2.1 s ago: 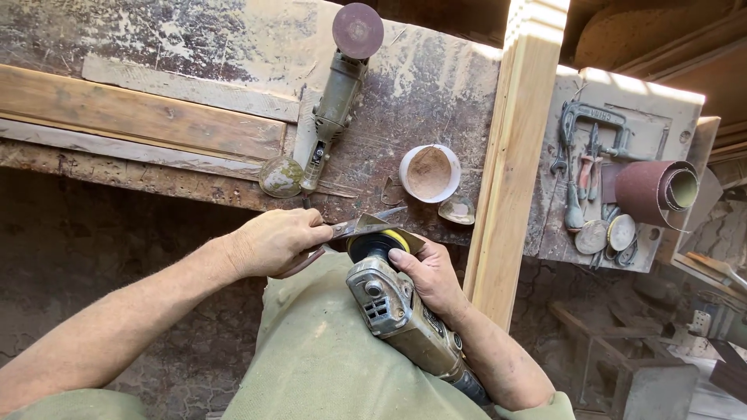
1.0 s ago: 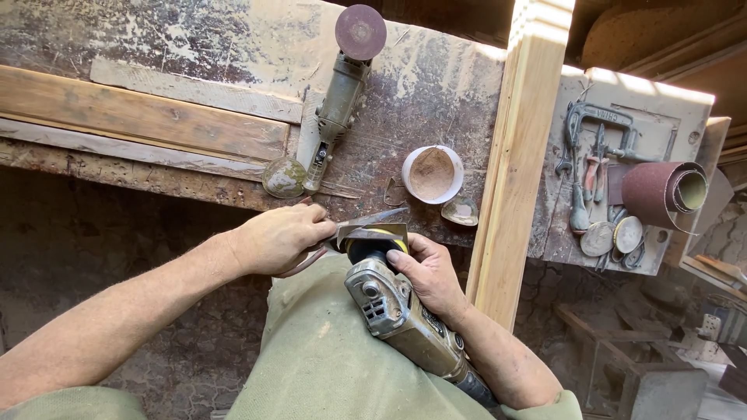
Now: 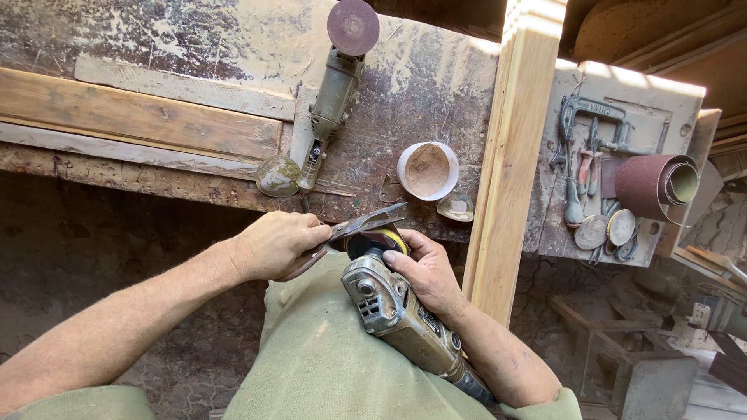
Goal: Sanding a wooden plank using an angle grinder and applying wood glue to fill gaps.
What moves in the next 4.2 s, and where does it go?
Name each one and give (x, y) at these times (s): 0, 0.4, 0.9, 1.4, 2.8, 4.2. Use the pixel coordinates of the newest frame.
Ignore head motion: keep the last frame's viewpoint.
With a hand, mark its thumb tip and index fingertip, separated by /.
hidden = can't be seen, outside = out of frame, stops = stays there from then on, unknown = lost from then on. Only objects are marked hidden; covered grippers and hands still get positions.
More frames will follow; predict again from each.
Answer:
angle grinder with yellow cord: (404, 318) (399, 322) (403, 320) (407, 318) (319, 307) (93, 296)
large metal scissors: (340, 231) (340, 231) (335, 233) (343, 228) (377, 161) (377, 161)
worn round sanding disc: (278, 176) (278, 176) (278, 176) (278, 176) (278, 176) (240, 158)
left hand: (321, 252)/(317, 242) (321, 248)/(323, 233) (302, 255)/(322, 238) (326, 248)/(330, 235) (300, 324)/(291, 287) (99, 347)/(118, 320)
right hand: (385, 258)/(383, 232) (376, 262)/(374, 237) (377, 259)/(374, 242) (381, 254)/(381, 235) (342, 337)/(331, 301) (230, 150)/(229, 146)

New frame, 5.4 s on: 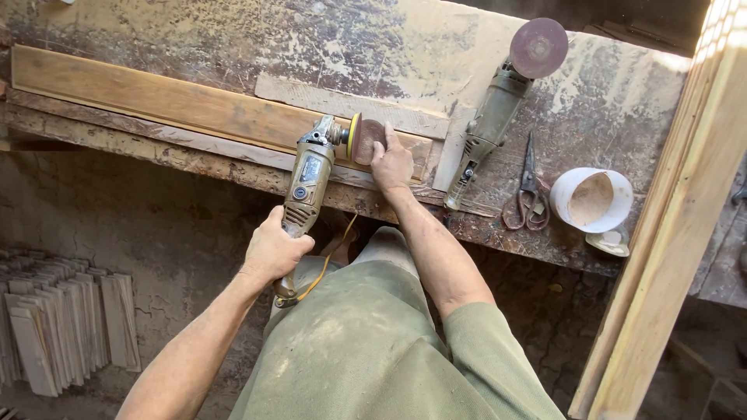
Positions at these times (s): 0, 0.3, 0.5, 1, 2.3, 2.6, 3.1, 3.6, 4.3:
angle grinder with yellow cord: (308, 184) (309, 181) (306, 176) (308, 177) (301, 187) (272, 225) (273, 199) (197, 172) (279, 170)
worn round sanding disc: (370, 142) (366, 142) (363, 141) (365, 140) (385, 155) (504, 204) stops
left hand: (310, 241)/(295, 226) (311, 238)/(294, 223) (309, 236)/(289, 222) (312, 240)/(293, 225) (312, 246)/(295, 234) (279, 293)/(274, 269) (249, 265)/(235, 251) (188, 223)/(207, 233) (269, 219)/(275, 240)
right hand: (375, 145)/(383, 122) (374, 143)/(383, 124) (373, 143)/(382, 122) (372, 143)/(380, 120) (395, 155)/(399, 130) (508, 228)/(528, 215) (260, 199)/(269, 194) (176, 179)/(187, 166) (248, 169)/(270, 159)

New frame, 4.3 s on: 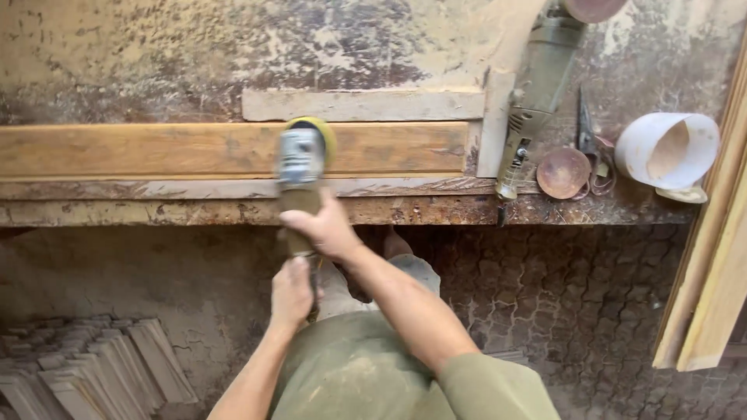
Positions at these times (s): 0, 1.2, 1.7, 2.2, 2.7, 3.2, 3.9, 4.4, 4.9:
angle grinder with yellow cord: (300, 204) (396, 210) (396, 213) (285, 217) (227, 225) (327, 216) outside (14, 223) (48, 235)
left hand: (304, 260)/(315, 279) (384, 257)/(383, 276) (380, 265)/(370, 276) (279, 274)/(276, 291) (242, 281)/(242, 298) (309, 266)/(304, 276) outside/(24, 293) (10, 275)/(47, 290) (31, 291)/(74, 308)
right hand: (271, 222)/(288, 196) (386, 219)/(399, 200) (376, 223)/(391, 204) (261, 234)/(281, 210) (186, 242)/(211, 214) (307, 227)/(316, 212) outside outside outside/(21, 240)

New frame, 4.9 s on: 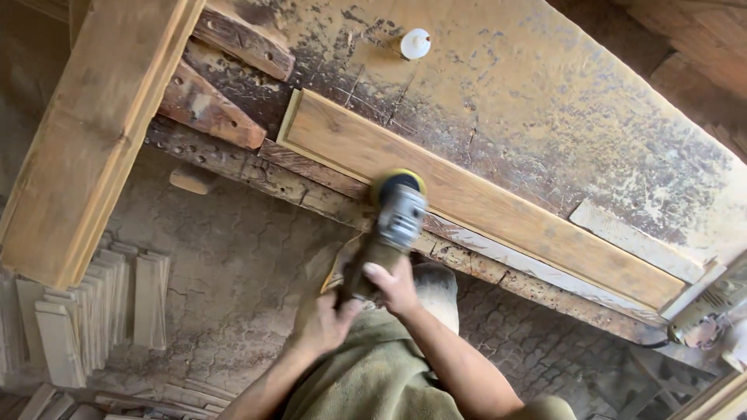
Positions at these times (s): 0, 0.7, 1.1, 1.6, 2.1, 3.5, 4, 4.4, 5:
angle grinder with yellow cord: (382, 254) (377, 217) (546, 291) (660, 325) (519, 269) (662, 327) (557, 288) (585, 307) (568, 307)
left hand: (354, 306)/(344, 318) (352, 275)/(352, 285) (507, 325)/(488, 325) (653, 357)/(602, 336) (494, 311)/(465, 312) (629, 360)/(616, 350) (518, 328)/(499, 332) (542, 349)/(535, 341) (550, 346)/(511, 334)
right hand: (366, 268)/(365, 254) (367, 240)/(374, 210) (557, 310)/(550, 283) (649, 321)/(642, 310) (502, 279)/(501, 265) (641, 320)/(632, 307) (551, 301)/(546, 284) (576, 313)/(574, 298) (553, 306)/(549, 290)

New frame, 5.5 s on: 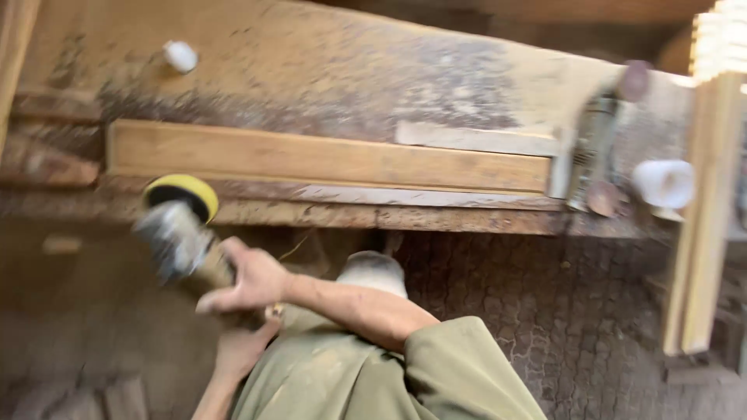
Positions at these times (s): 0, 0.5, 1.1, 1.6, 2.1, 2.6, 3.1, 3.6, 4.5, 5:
angle grinder with yellow cord: (204, 262) (426, 274) (599, 257) (615, 229) (619, 223) (614, 231) stops
olive angle grinder with red cord: (593, 134) (593, 134) (593, 134) (595, 129) (628, 144) (498, 245) (429, 248) (477, 240) (525, 202) (555, 205)
left hand: (275, 325)/(265, 320) (407, 331)/(410, 315) (578, 225)/(555, 222) (579, 198)/(560, 196) (584, 218)/(581, 212) (453, 296)/(448, 285) (412, 310)/(399, 294) (464, 307)/(457, 300) (506, 222)/(490, 224) (533, 220)/(517, 220)
right hand: (208, 308)/(225, 262) (427, 314)/(441, 264) (586, 265)/(603, 263) (597, 238)/(620, 226) (600, 232)/(629, 217) (501, 219)/(489, 218) (424, 249)/(421, 232) (466, 245)/(453, 227) (503, 209)/(496, 198) (535, 206)/(526, 202)

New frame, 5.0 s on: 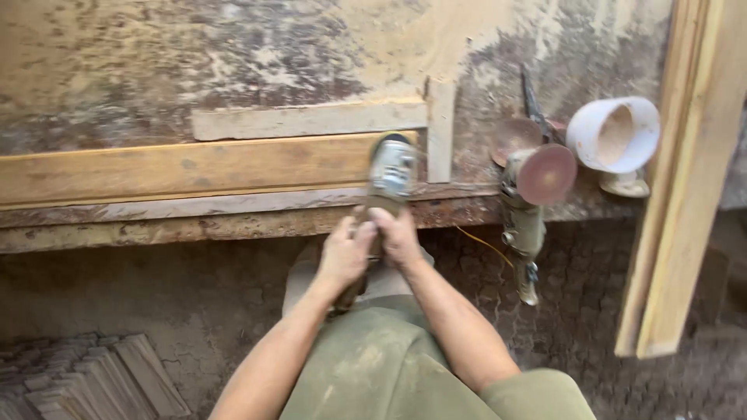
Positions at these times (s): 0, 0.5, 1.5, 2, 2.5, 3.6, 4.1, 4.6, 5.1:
olive angle grinder with red cord: (379, 216) (233, 222) (147, 224) outside outside (38, 237) outside (247, 242) (244, 243)
left hand: (372, 229)/(364, 225) (246, 239)/(263, 234) (172, 231)/(190, 230) outside (22, 247)/(62, 243) (67, 256)/(91, 252) outside (256, 251)/(257, 243) (260, 250)/(265, 239)
right hand: (365, 214)/(366, 204) (221, 228)/(235, 207) (174, 219)/(179, 207) outside (1, 240)/(16, 224) (78, 239)/(89, 226) outside (259, 236)/(256, 240) (273, 233)/(267, 225)

